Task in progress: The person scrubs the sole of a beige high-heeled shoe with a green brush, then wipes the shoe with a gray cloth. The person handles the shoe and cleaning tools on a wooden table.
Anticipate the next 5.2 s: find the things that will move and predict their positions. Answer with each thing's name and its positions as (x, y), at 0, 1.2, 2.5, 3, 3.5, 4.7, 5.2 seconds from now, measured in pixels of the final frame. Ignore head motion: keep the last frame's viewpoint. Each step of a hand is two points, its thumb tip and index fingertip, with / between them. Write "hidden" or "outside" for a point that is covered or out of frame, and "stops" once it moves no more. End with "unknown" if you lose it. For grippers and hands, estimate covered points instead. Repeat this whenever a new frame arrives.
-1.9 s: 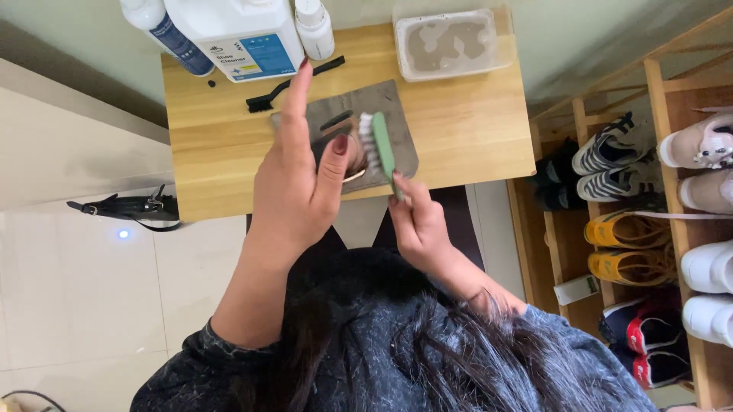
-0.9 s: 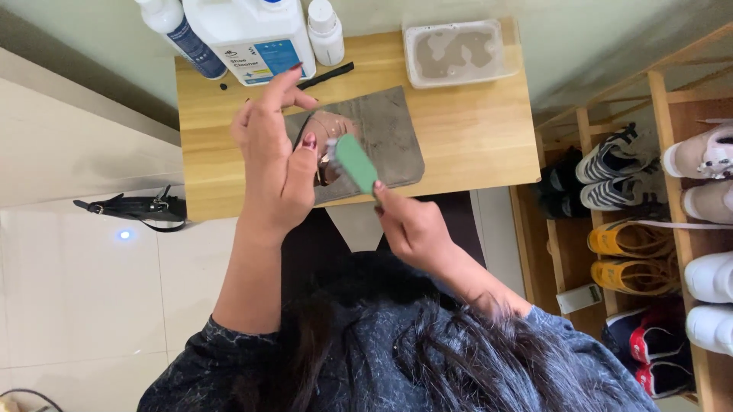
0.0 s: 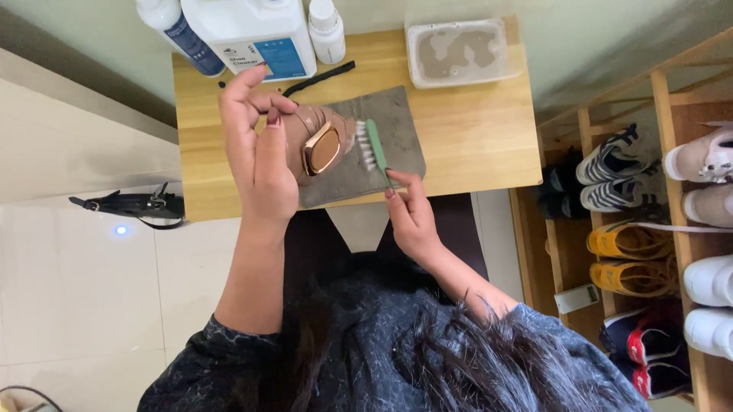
beige high-heeled shoe with gold buckle: (312, 142) (275, 152) (289, 142) (284, 146) (288, 160) (297, 168) (293, 169)
green brush with white bristles: (377, 154) (343, 148) (361, 153) (348, 162) (466, 133) (489, 147) (489, 147)
gray cloth: (357, 149) (357, 149) (357, 149) (357, 149) (357, 149) (357, 149) (337, 149)
left hand: (272, 122)/(265, 73) (205, 140)/(197, 110) (247, 134)/(236, 98) (234, 136)/(226, 104) (245, 163)/(234, 131) (221, 176)/(206, 149) (221, 164)/(208, 137)
right hand: (391, 193)/(386, 178) (359, 188)/(351, 171) (370, 193)/(371, 176) (359, 205)/(362, 190) (475, 162)/(473, 152) (408, 160)/(418, 149) (406, 153)/(412, 149)

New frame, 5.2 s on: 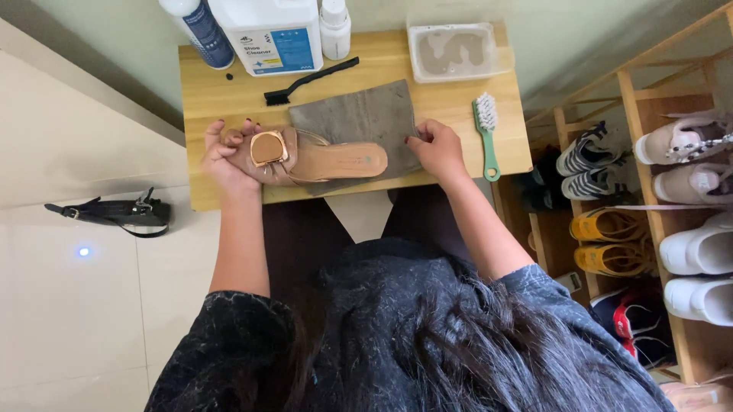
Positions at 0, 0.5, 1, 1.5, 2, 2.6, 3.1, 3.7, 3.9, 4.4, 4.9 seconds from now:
beige high-heeled shoe with gold buckle: (302, 158) (275, 155) (292, 143) (307, 138) (321, 141) (299, 143) (309, 138) (314, 127) (313, 121) (311, 128) (288, 127)
gray cloth: (355, 130) (347, 123) (335, 120) (355, 120) (375, 124) (347, 119) (367, 133) (339, 115) (333, 108) (349, 132) (343, 127)
left hand: (232, 152)/(219, 125) (200, 157)/(169, 125) (241, 134)/(220, 98) (252, 127)/(229, 87) (263, 134)/(253, 93) (235, 136)/(207, 99) (244, 128)/(239, 107) (263, 106)/(262, 75) (253, 101)/(253, 68) (249, 110)/(249, 79) (219, 102)/(201, 68)
right hand: (411, 142)/(416, 138) (383, 133)/(380, 134) (344, 163)/(326, 134) (369, 164)/(353, 132) (400, 139)/(410, 99) (365, 161)/(349, 125) (392, 143)/(401, 105) (332, 148)/(347, 96) (335, 149)/(326, 104) (368, 151)/(358, 109) (354, 170)/(327, 142)

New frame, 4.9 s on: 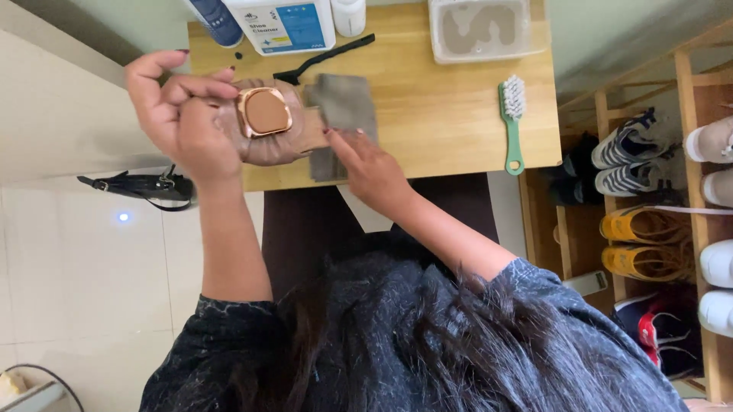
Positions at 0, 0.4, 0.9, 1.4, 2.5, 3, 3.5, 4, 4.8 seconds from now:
beige high-heeled shoe with gold buckle: (278, 124) (238, 138) (275, 155) (279, 149) (297, 135) (291, 141) (302, 143) (309, 147) (296, 146)
gray cloth: (344, 119) (362, 132) (368, 118) (368, 115) (366, 117) (376, 127) (370, 127) (356, 119) (339, 117)
left hand: (204, 97)/(181, 62) (129, 140)/(81, 101) (172, 130)/(142, 91) (166, 139)/(132, 100) (234, 119)/(202, 80) (220, 117)/(211, 107) (218, 73)/(200, 72) (241, 71)/(214, 76) (226, 84)/(204, 90)
right hand: (359, 162)/(330, 133) (410, 141)/(414, 94) (421, 142)/(440, 106) (420, 141)/(436, 107) (379, 155)/(373, 128) (432, 142)/(428, 111) (421, 151)/(418, 116) (374, 147)/(374, 130) (358, 159)/(352, 152)

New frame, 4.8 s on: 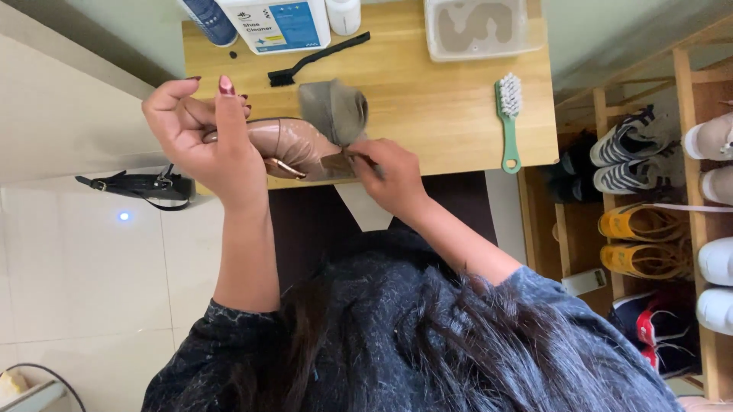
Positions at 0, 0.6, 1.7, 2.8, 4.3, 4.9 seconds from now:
beige high-heeled shoe with gold buckle: (291, 147) (289, 157) (295, 160) (320, 174) (341, 173) (327, 169)
gray cloth: (337, 117) (368, 125) (342, 117) (353, 122) (354, 119) (373, 129)
left hand: (220, 83)/(198, 90) (242, 149)/(222, 152) (279, 166)/(258, 170) (324, 212)/(308, 212) (347, 115)/(330, 131) (316, 170)/(278, 86)
right hand: (356, 159)/(350, 152) (416, 138)/(407, 108) (371, 141)/(350, 127) (397, 143)/(379, 129) (373, 162)/(357, 138) (421, 133)/(430, 119)

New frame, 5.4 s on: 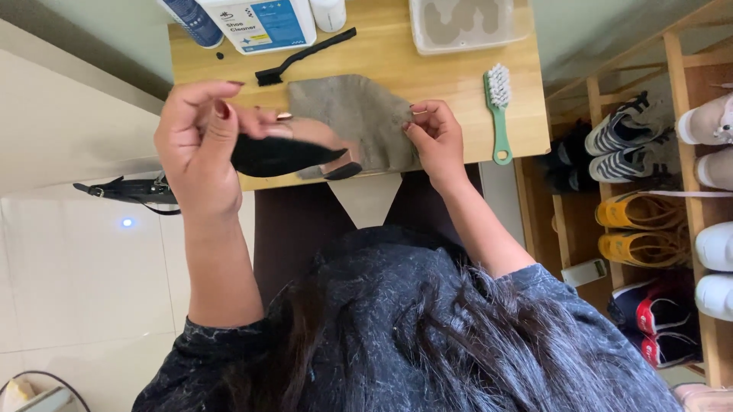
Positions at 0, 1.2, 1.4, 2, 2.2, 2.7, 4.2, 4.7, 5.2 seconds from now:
beige high-heeled shoe with gold buckle: (293, 149) (269, 138) (255, 141) (246, 149) (246, 148) (213, 130) (272, 145) (278, 146) (282, 138)
gray cloth: (360, 124) (330, 115) (328, 115) (332, 117) (325, 113) (326, 124) (348, 118) (332, 123) (358, 118)
left hand: (226, 102)/(238, 91) (177, 108)/(190, 100) (150, 117)/(158, 119) (140, 138)/(145, 137) (142, 138)/(144, 132) (131, 131)/(157, 159) (195, 135)/(218, 144) (254, 160)/(268, 156) (221, 28)/(235, 35)
right hand: (408, 124)/(413, 113) (357, 133)/(346, 113) (355, 135)/(341, 110) (353, 122)/(352, 93) (339, 124)/(336, 98) (348, 125)/(349, 97) (387, 103)/(391, 62) (348, 126)/(359, 83) (399, 103)/(422, 62)

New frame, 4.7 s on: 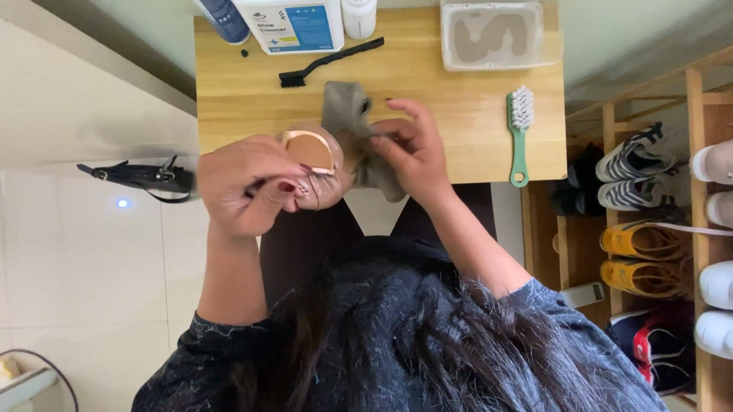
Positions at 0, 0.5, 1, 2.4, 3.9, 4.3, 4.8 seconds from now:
beige high-heeled shoe with gold buckle: (316, 166) (319, 157) (333, 121) (392, 108) stops
gray cloth: (360, 137) (383, 133) (403, 130) (425, 131) (410, 137) (413, 132) (408, 116)
left hand: (293, 180)/(304, 174) (273, 45)/(285, 53) (315, 102)/(298, 124) (387, 180)/(389, 123) (392, 155)/(381, 131) stops
right hand: (375, 141)/(391, 101) (427, 123)/(454, 83) (453, 121)/(478, 85) (440, 134)/(444, 131) (411, 121)/(395, 128) (429, 119)/(412, 115) (417, 119)/(402, 113)

